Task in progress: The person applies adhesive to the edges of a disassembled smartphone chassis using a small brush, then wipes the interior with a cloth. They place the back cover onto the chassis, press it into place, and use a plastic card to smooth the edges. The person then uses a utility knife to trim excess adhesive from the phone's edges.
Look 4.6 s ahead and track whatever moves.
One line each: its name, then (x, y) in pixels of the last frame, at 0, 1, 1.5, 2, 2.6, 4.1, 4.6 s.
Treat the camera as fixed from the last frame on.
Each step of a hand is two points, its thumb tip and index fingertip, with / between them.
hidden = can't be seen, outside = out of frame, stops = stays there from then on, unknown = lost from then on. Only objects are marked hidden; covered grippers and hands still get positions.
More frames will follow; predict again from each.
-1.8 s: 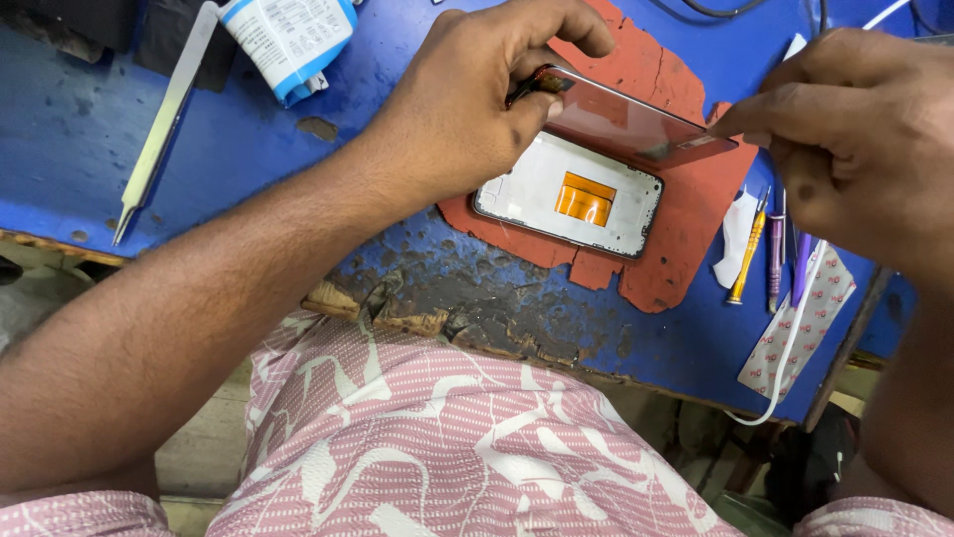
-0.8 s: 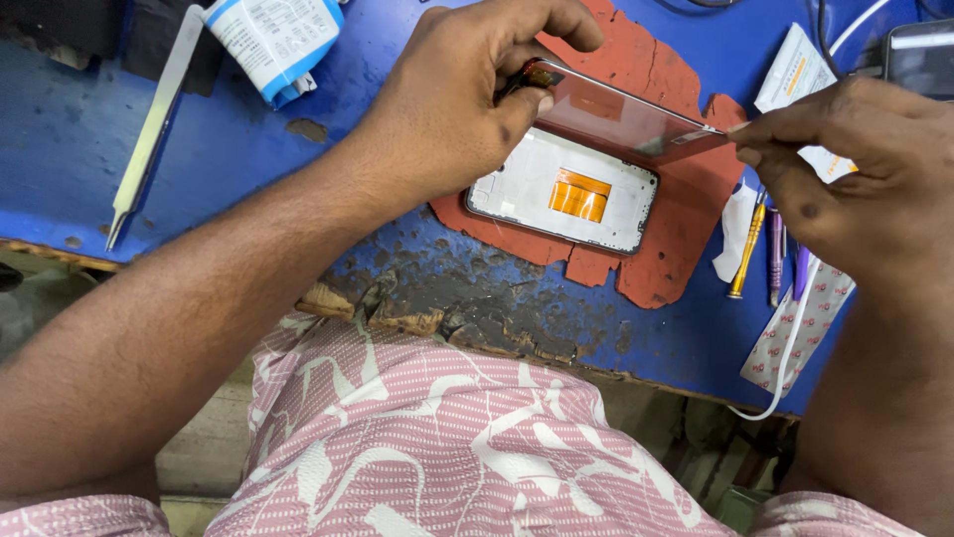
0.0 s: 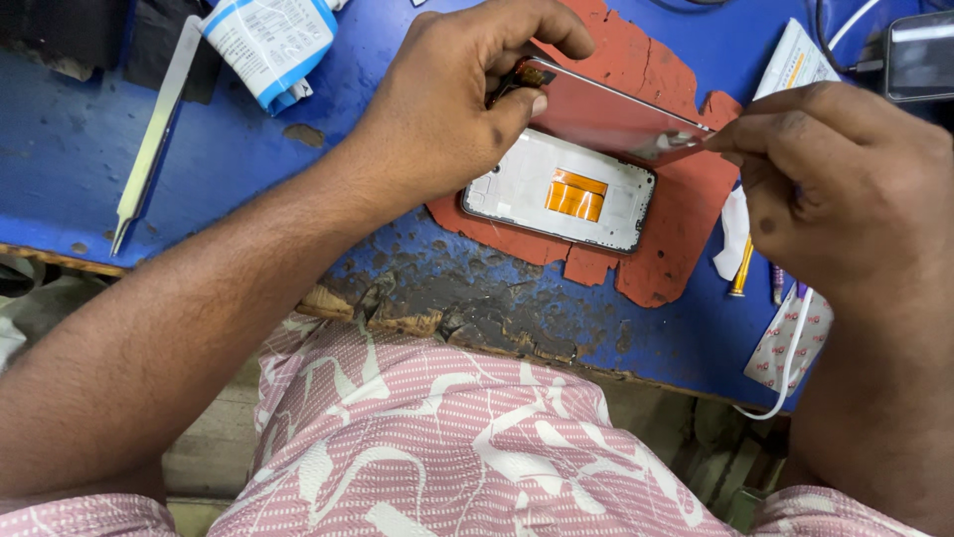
smartphone display panel: (611, 115) (606, 114) (610, 113) (612, 114) (610, 118) (591, 145) (556, 122)
clear protective film: (614, 118) (614, 120) (616, 120) (616, 131) (602, 153) hidden hidden
left hand: (535, 93)/(578, 46) (543, 98)/(572, 60) (540, 97)/(571, 59) (538, 102)/(569, 61) (534, 105)/(570, 62) (522, 137)/(549, 86) (483, 117)/(510, 82)
right hand: (744, 134)/(735, 136) (676, 155)/(689, 169) (681, 144)/(689, 149) (678, 151)/(691, 148) (669, 160)/(682, 158) (647, 145)/(645, 133) (630, 179)/(641, 165)

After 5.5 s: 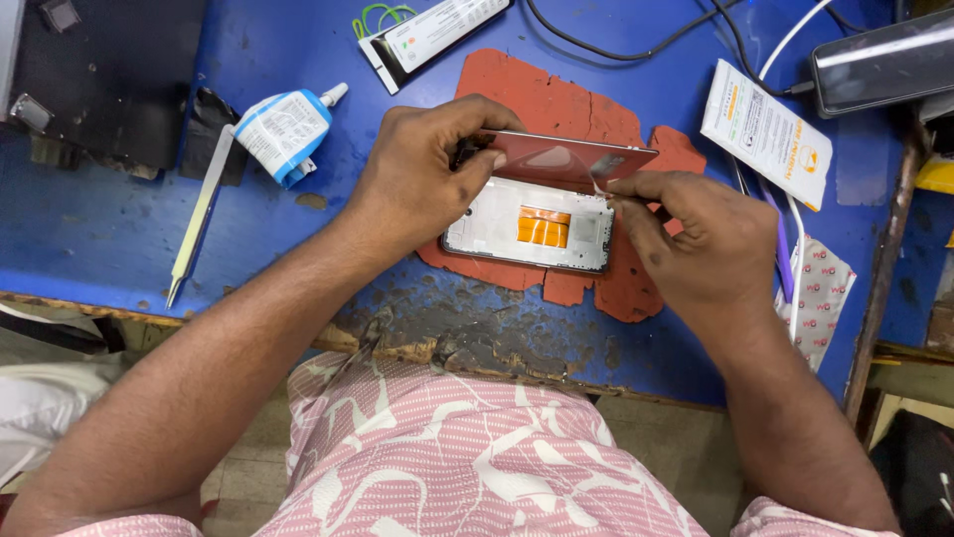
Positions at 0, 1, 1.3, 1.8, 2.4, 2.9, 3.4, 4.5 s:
smartphone display panel: (563, 158) (566, 156) (578, 151) (585, 144) stops
thin metal knife blade: hidden hidden hidden (629, 144) (643, 141) (685, 150) (673, 176) (666, 173)
clear protective film: (555, 167) (745, 167) (741, 154) (734, 126) stops
left hand: (499, 155)/(513, 128) (502, 153)/(518, 129) (506, 149)/(519, 122) (511, 142)/(527, 116) (505, 147)/(529, 124) stops
right hand: (618, 202)/(625, 183) (817, 185)/(827, 178) (858, 199)/(857, 163) (653, 159)/(667, 161) (660, 159)/(671, 152) (689, 166)/(720, 158) (681, 191)/(698, 167) (675, 189)/(689, 170)

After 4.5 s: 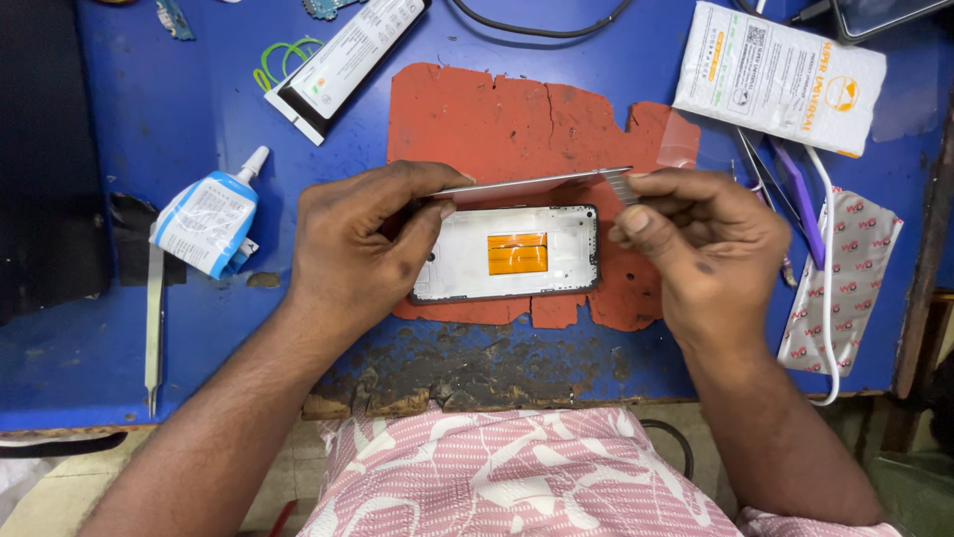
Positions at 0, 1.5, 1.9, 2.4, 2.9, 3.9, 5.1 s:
smartphone display panel: (525, 188) (509, 194) (506, 196) (522, 182) (519, 186) (506, 186) (512, 221)
thin metal knife blade: (620, 188) hidden hidden (656, 180) stops
left hand: (435, 202)/(453, 176) (433, 209)/(451, 185) (436, 211)/(452, 186) (438, 208)/(450, 183) (443, 215)/(446, 192) (416, 223)/(418, 182) (483, 284)/(476, 202)
right hand: (628, 215)/(641, 188) (595, 189)/(613, 175) (570, 209)/(590, 199) (767, 168)/(767, 162) (600, 209)/(614, 174) (605, 189)/(605, 171) (601, 238)/(619, 252)

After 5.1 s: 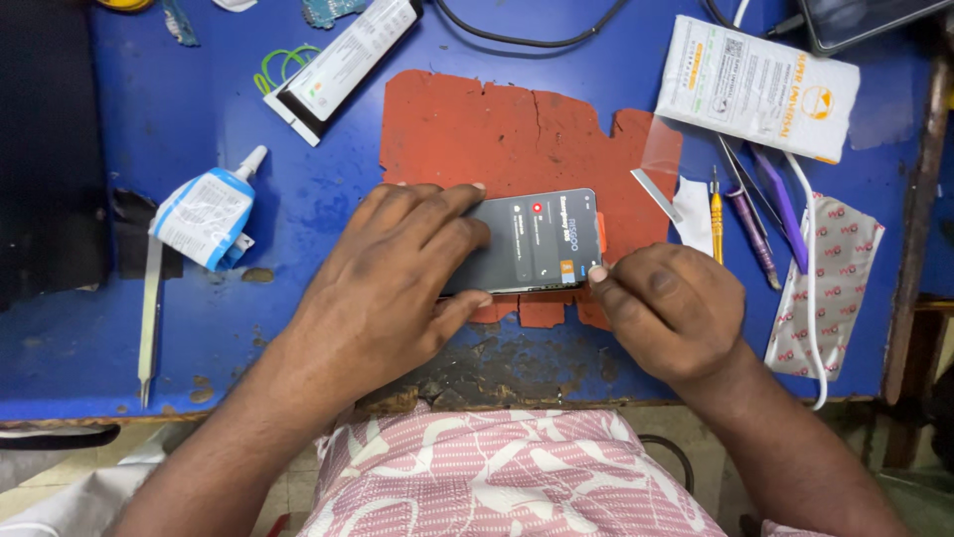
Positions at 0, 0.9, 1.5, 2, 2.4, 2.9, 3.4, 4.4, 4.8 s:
smartphone display panel: (514, 242) (521, 250) (521, 278) (521, 278) (521, 278) (517, 277) (527, 279) stops
black and white adhesive tube: (343, 64) (343, 64) (274, 139) (558, 233) (547, 327) (603, 236) (557, 254) (546, 250) (554, 253)
left hand: (485, 310)/(480, 234) (471, 321)/(466, 261) (315, 139)/(299, 104) (453, 440)/(413, 407) (389, 381)/(387, 347) (440, 332)/(423, 308) (446, 308)/(432, 288) (446, 306)/(430, 279) (443, 307)/(427, 281)
right hand: (598, 269)/(614, 284) (563, 309)/(561, 294) (567, 308)/(563, 314) (625, 182)/(611, 177) (618, 331)/(633, 289) (600, 254)/(636, 228) (562, 265)/(597, 246) (549, 256)/(581, 239) (569, 244)/(587, 238)

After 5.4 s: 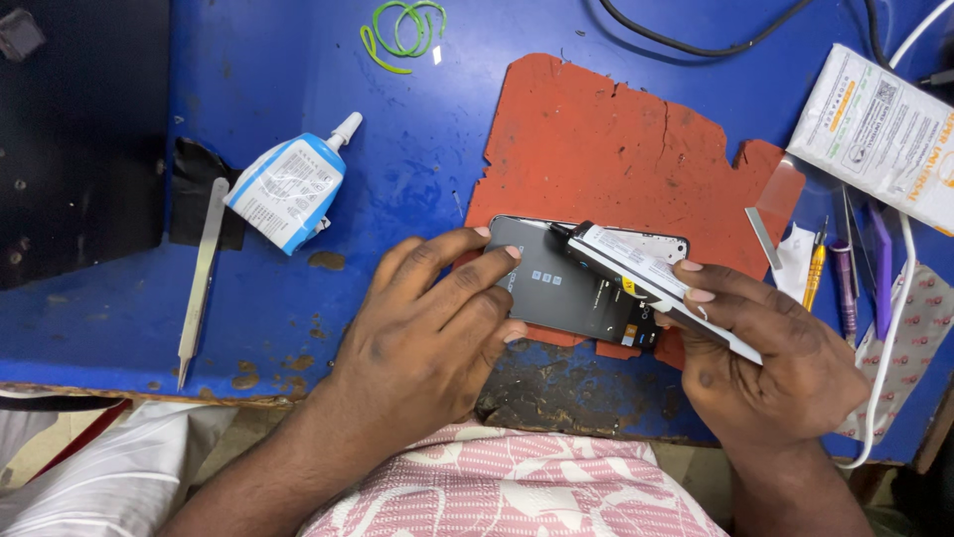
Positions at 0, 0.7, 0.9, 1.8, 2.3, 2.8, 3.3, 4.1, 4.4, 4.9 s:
smartphone display panel: (568, 288) (567, 287) (565, 283) (565, 279) (561, 276) (561, 270) (555, 268) (556, 262) (566, 253) (566, 253)
black and white adhesive tube: (656, 288) (679, 290) (691, 290) (735, 300) (751, 304) (761, 300) (750, 309) (741, 325) (891, 294) (884, 269)
left hand: (519, 332)/(503, 305) (518, 329)/(504, 300) (520, 328)/(504, 300) (514, 320)/(498, 297) (510, 315)/(494, 295) (506, 309)/(492, 289) (506, 307)/(488, 289) (503, 303)/(488, 284) (491, 290)/(481, 266) (565, 309)/(561, 250)
right hand: (687, 282)/(724, 294) (731, 291)/(739, 299) (729, 292)/(750, 306) (763, 299)/(787, 316) (776, 302)/(800, 318) (802, 307)/(813, 322) (768, 312)/(797, 339) (750, 338)/(785, 351) (884, 328)/(936, 323) (887, 312)/(912, 303)

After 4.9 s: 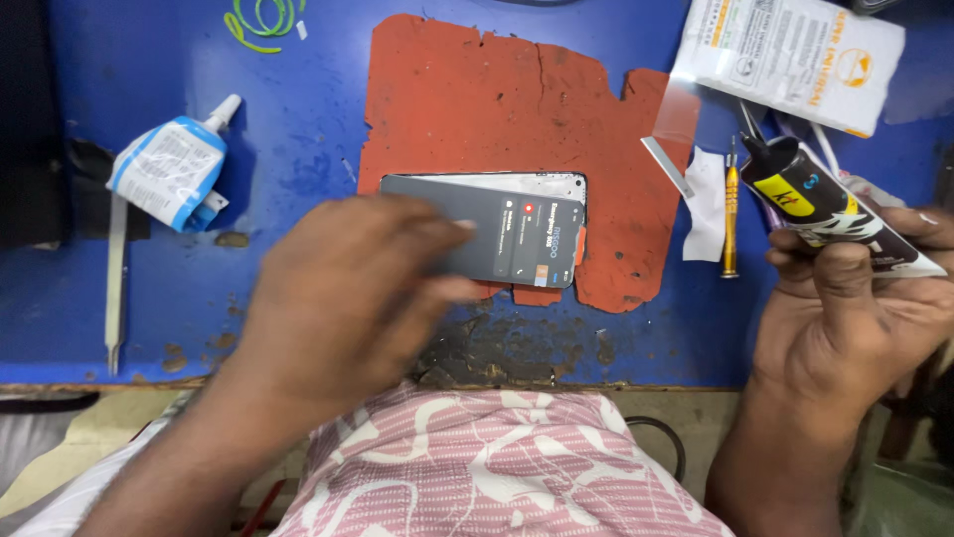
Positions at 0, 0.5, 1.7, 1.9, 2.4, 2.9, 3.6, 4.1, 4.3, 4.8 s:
smartphone display panel: (489, 233) (504, 235) (527, 199) (524, 204) (519, 167) (527, 149) stops
black and white adhesive tube: (832, 212) (793, 218) (763, 227) (760, 231) (777, 243) (570, 254) (531, 240) (530, 247) (534, 252) (534, 269)
left hand: (455, 289)/(446, 233) (494, 302)/(508, 211) (485, 234)/(499, 195) (478, 232)/(493, 196) (448, 184)/(457, 161) (421, 141)/(439, 117) (426, 137)/(443, 116) stops
right hand: (838, 257)/(875, 246) (800, 257)/(849, 250) (773, 259)/(820, 246) (769, 265)/(810, 254) (785, 278)/(831, 264) (583, 281)/(634, 260) (539, 257)/(581, 238) (542, 262)/(579, 250) (545, 266)/(581, 254) (544, 278)/(579, 268)

